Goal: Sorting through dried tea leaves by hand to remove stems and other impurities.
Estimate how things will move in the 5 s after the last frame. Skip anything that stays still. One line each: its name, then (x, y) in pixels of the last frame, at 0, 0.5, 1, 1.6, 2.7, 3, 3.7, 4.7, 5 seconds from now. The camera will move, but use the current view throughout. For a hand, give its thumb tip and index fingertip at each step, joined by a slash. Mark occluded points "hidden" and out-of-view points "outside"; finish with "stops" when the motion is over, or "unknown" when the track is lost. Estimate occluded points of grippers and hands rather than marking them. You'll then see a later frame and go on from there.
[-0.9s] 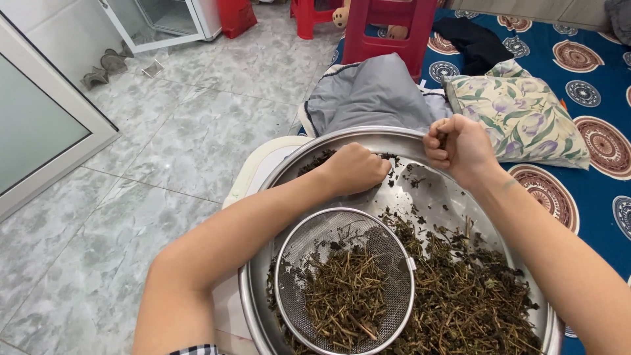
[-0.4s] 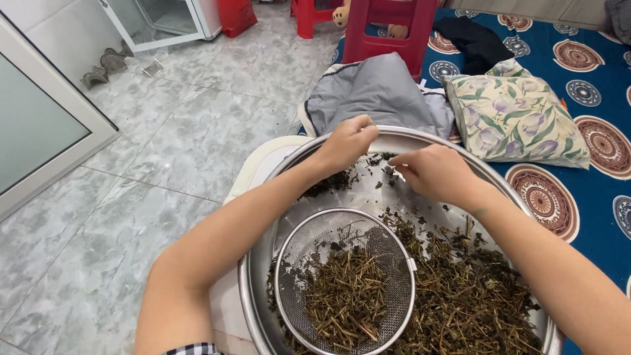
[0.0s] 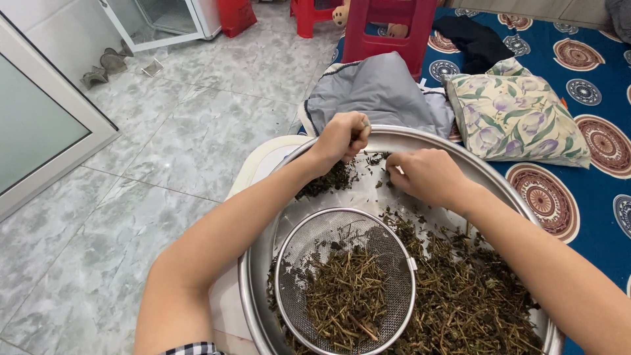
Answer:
left hand: (365, 124)/(364, 136) (367, 163)/(360, 167) (377, 152)/(376, 149) (355, 126)/(359, 132) (371, 158)/(368, 157) (362, 155)/(359, 156) (365, 158)/(366, 153) (370, 140)/(369, 155) (373, 146)/(366, 160)
right hand: (391, 169)/(395, 167) (431, 135)/(424, 137) (414, 130)/(407, 141) (383, 164)/(379, 159) (445, 119)/(441, 123) (444, 110)/(443, 124) (397, 170)/(394, 168) (398, 134)/(405, 152) (398, 163)/(384, 161)

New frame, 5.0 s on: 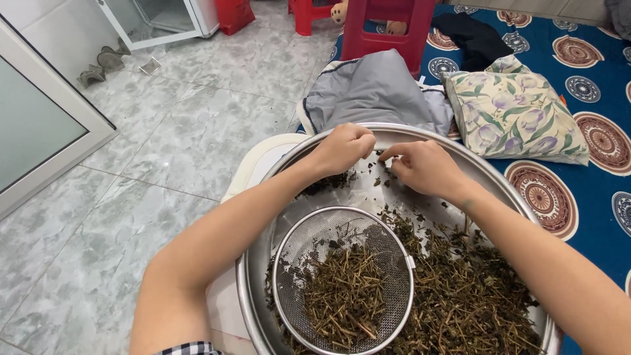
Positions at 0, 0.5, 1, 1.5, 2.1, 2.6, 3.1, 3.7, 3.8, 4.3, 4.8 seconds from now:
small cluster of dried tea leaf bits: (381, 158) (381, 158) (381, 158) (381, 158) (381, 158) (381, 158) (381, 158) (381, 158) (381, 158) (368, 159) (352, 174)
left hand: (371, 144)/(364, 158) (382, 178)/(385, 171) (390, 176)/(396, 171) (369, 157)/(372, 151) (373, 164)/(386, 162) (368, 164)/(376, 164) (369, 161)/(372, 157) (361, 151)/(366, 145) (361, 148)/(365, 142) (356, 139)/(360, 132) (354, 130)/(358, 123)
right hand: (396, 161)/(382, 159) (403, 153)/(393, 150) (409, 151)/(422, 163) (387, 157)/(398, 180) (403, 159)/(396, 157) (403, 170)/(394, 167) (394, 172)/(402, 167) (424, 155)/(437, 163) (427, 157)/(436, 168) (387, 160)/(394, 158) (380, 152)/(392, 164)

